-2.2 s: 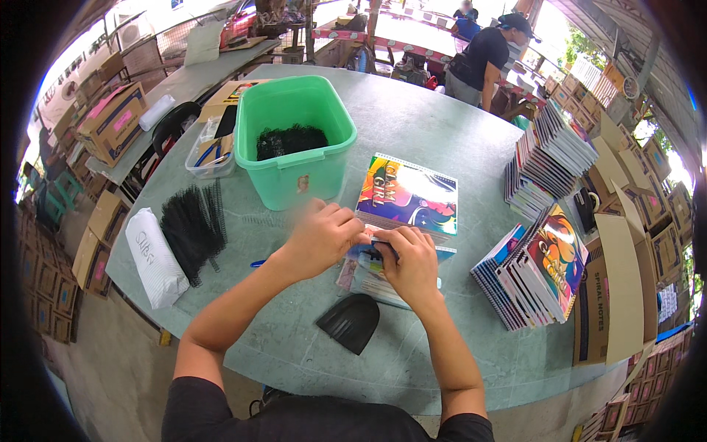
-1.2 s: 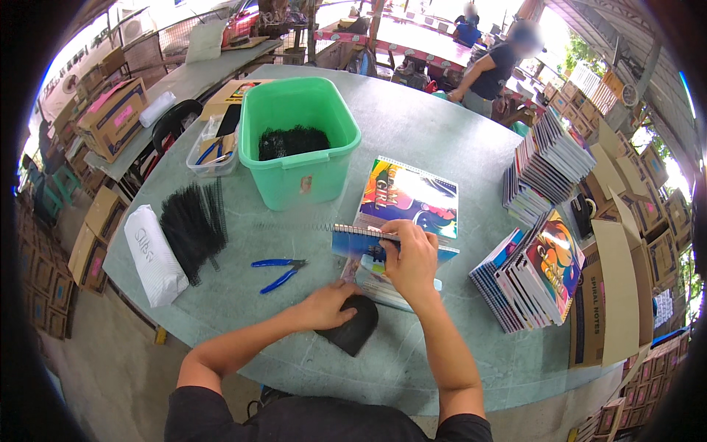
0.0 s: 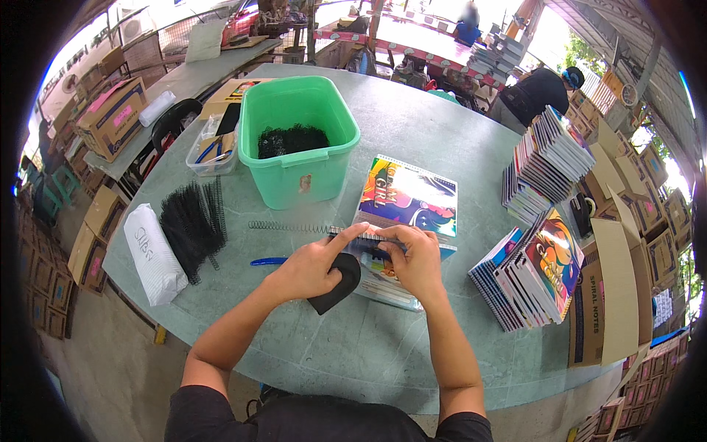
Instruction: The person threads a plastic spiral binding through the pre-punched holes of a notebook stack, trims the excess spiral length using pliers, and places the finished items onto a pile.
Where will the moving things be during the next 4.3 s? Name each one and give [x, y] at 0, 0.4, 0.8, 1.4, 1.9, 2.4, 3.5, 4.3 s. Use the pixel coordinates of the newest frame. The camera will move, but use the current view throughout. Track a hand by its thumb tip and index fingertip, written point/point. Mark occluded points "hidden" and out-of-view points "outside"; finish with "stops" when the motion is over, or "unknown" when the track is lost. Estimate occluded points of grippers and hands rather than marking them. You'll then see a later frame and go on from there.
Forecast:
blue-backed notebook: [376, 248] [375, 248] [389, 243] [360, 246] [378, 252] [375, 252] [373, 240] [365, 244]
black spiral coil: [315, 229] [316, 228] [327, 215] [316, 231] [292, 223] [287, 214] [340, 218] [332, 223]
black rubber pad: [338, 283] [333, 282] [359, 271] [358, 335] [348, 332] stops
left hand: [333, 273]/[362, 219] [333, 271]/[362, 220] [350, 239]/[360, 219] [367, 299]/[371, 285] [372, 245]/[370, 233] [373, 246]/[369, 235] [346, 327]/[348, 304] [352, 306]/[354, 285]
right hand: [380, 245]/[381, 233] [382, 240]/[383, 231] [406, 240]/[408, 234] [375, 247]/[381, 238] [383, 249]/[383, 235] [385, 246]/[385, 236] [382, 232]/[390, 231] [373, 240]/[383, 233]

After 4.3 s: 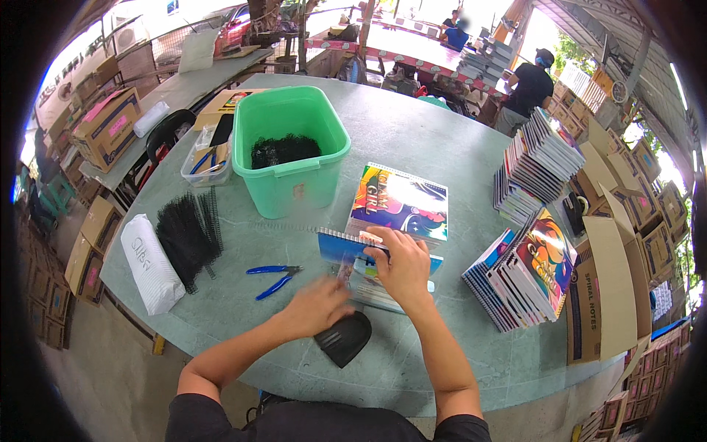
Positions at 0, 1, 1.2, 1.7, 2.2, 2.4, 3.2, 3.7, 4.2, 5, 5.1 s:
blue-backed notebook: [359, 250] [386, 249] [380, 246] [371, 255] [375, 258] [376, 257] [377, 259] [367, 245] [378, 255] [402, 254] [379, 241]
black spiral coil: [326, 230] [266, 229] [355, 225] [330, 239] [292, 239] [291, 234] [299, 234] [336, 226] [330, 231] [362, 226] [371, 228]
black rubber pad: [345, 337] [355, 249] [367, 294] [361, 330] [353, 337] [353, 337] [353, 337] [360, 338] [359, 285] [385, 285] [392, 292]
left hand: [348, 312]/[349, 290] [352, 258]/[356, 233] [355, 272]/[365, 260] [364, 296]/[368, 283] [369, 265]/[369, 248] [366, 261]/[371, 244] [374, 264]/[367, 255] [366, 321]/[374, 304] [359, 273]/[373, 261] [378, 271]/[390, 262] [386, 264]/[396, 254]
right hand: [366, 246]/[376, 239] [388, 253]/[392, 240] [411, 262]/[412, 253] [407, 264]/[407, 251] [377, 264]/[380, 249] [383, 262]/[383, 249] [380, 253]/[381, 244] [391, 249]/[393, 240] [406, 261]/[404, 251] [421, 262]/[417, 254] [422, 262]/[418, 254]

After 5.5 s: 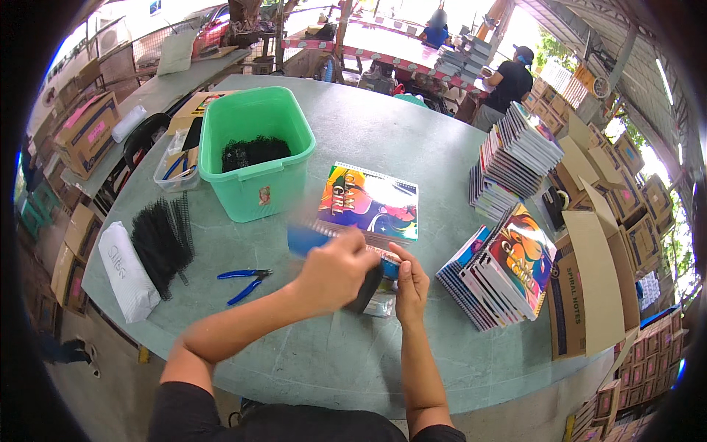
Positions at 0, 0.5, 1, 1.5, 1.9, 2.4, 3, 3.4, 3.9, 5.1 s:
blue-backed notebook: [326, 242] [331, 257] [345, 260] [331, 249] [328, 245] [337, 245] [339, 249] [338, 250] [339, 257] [329, 262]
black spiral coil: [329, 229] [327, 246] [311, 240] [333, 237] [332, 234] [322, 224] [385, 244] [388, 251] [384, 257] [385, 262]
black rubber pad: [366, 287] [352, 350] stops
blue-handled pliers: [247, 281] [247, 281] [247, 281] [247, 281] [247, 281] [261, 285] [272, 243] [271, 244] [269, 242] [272, 251]
left hand: [358, 266]/[369, 258] [379, 307]/[378, 291] [382, 265]/[377, 249] [402, 275]/[405, 260] [388, 283]/[393, 266] [249, 299]/[257, 270] [291, 260]/[292, 251] [292, 256]/[294, 244] [291, 251]/[278, 245] [288, 267]/[279, 258]
right hand: [405, 261]/[392, 245] [383, 269]/[386, 254] [394, 269]/[391, 258] [398, 274]/[398, 268] [401, 269]/[404, 259] [325, 236]/[328, 220] [308, 224]/[294, 207] [311, 225]/[292, 214] [306, 229]/[290, 217] [304, 238]/[303, 224]

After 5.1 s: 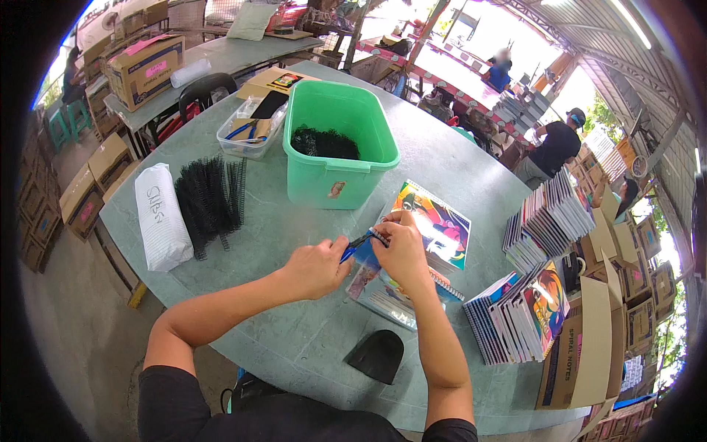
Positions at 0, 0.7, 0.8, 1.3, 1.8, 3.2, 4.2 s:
blue-backed notebook: [381, 269] [524, 243] [604, 251] [548, 307] [543, 307] [543, 296] [543, 296]
black spiral coil: [440, 282] [556, 211] [635, 222] [531, 277] [529, 272] hidden hidden
blue-handled pliers: [353, 245] [307, 250] [308, 249] [308, 250] [309, 251] [298, 252] [298, 252]
left hand: [350, 263]/[340, 253] [303, 261]/[299, 237] [304, 260]/[299, 236] [302, 260]/[297, 236] [303, 261]/[300, 236] [454, 330]/[449, 319] [256, 135]/[257, 133]
right hand: [373, 241]/[375, 227] [547, 256]/[553, 249] [618, 253]/[623, 247] [563, 328]/[563, 319] [567, 329]/[566, 322] [508, 380]/[506, 375] outside

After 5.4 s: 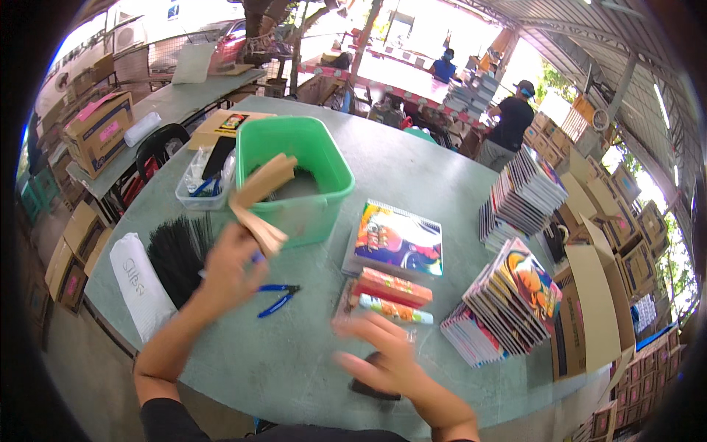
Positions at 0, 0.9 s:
folded brown paper: [258, 202] [323, 358]
blue pen: [255, 257] [263, 288]
left hand: [260, 257]/[259, 244] [289, 298]/[298, 294]
right hand: [336, 366]/[347, 329] [366, 298]/[354, 291]

